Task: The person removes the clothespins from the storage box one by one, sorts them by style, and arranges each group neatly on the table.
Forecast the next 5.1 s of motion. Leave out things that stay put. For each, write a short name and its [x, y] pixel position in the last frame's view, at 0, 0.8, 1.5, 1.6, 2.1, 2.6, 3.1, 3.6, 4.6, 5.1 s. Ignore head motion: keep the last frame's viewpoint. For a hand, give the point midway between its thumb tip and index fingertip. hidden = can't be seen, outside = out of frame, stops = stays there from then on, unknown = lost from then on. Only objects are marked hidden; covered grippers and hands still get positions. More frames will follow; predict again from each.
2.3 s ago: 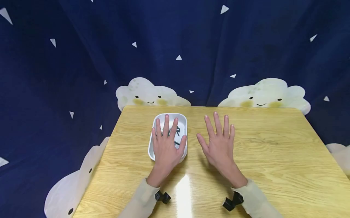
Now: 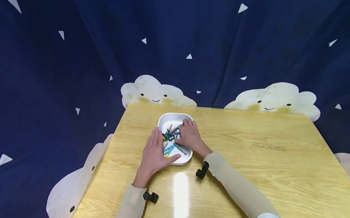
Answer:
dark green cloud-shaped clip: [177, 131] [177, 130] [177, 128] [178, 126] [190, 120] [206, 119] stops
right hand: [180, 136] [179, 134] [179, 130] [180, 129] [191, 121] [207, 120] [208, 124] [207, 123] stops

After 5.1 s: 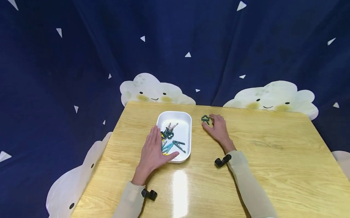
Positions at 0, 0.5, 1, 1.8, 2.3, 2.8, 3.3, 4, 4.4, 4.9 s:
right hand: [207, 119] [197, 120] [180, 122] [173, 133] [172, 134] [173, 134] [174, 135] [172, 131] stops

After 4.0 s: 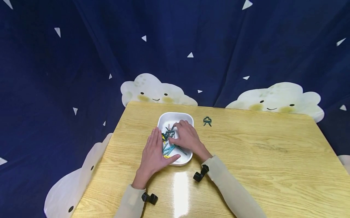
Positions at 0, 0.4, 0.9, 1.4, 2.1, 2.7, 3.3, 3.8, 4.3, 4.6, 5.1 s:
dark green cloud-shaped clip: [170, 133] [170, 130] [172, 131] [178, 129] [196, 124] [208, 125] [217, 125] stops
right hand: [173, 133] [173, 131] [175, 131] [180, 129] [198, 124] [210, 125] [219, 125] stops

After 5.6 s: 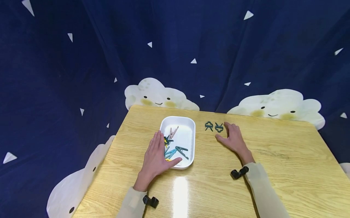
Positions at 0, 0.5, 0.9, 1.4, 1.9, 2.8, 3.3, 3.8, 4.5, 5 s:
right hand: [222, 129] [217, 129] [204, 130] [191, 135] [178, 137] [173, 139] [177, 145] [174, 142] [171, 139] [173, 139]

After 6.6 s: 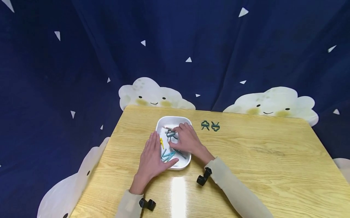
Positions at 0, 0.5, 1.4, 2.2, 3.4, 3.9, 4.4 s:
dark green cloud-shaped clip: [172, 135] [181, 129] [197, 127] [211, 126] [227, 127] stops
right hand: [173, 137] [182, 132] [198, 129] [211, 128] [228, 129] stops

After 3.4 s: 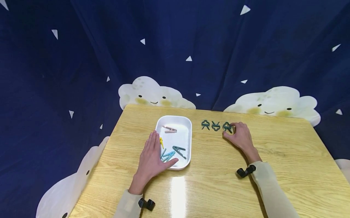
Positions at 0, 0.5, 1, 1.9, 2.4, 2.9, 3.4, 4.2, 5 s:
light blue clothespin: [169, 156] [169, 156] [169, 156] [169, 156] [169, 156] [169, 156] [169, 156] [167, 146] [169, 143]
right hand: [228, 128] [228, 128] [228, 128] [223, 132] [196, 138] [174, 137] [171, 146] [173, 149] [174, 145]

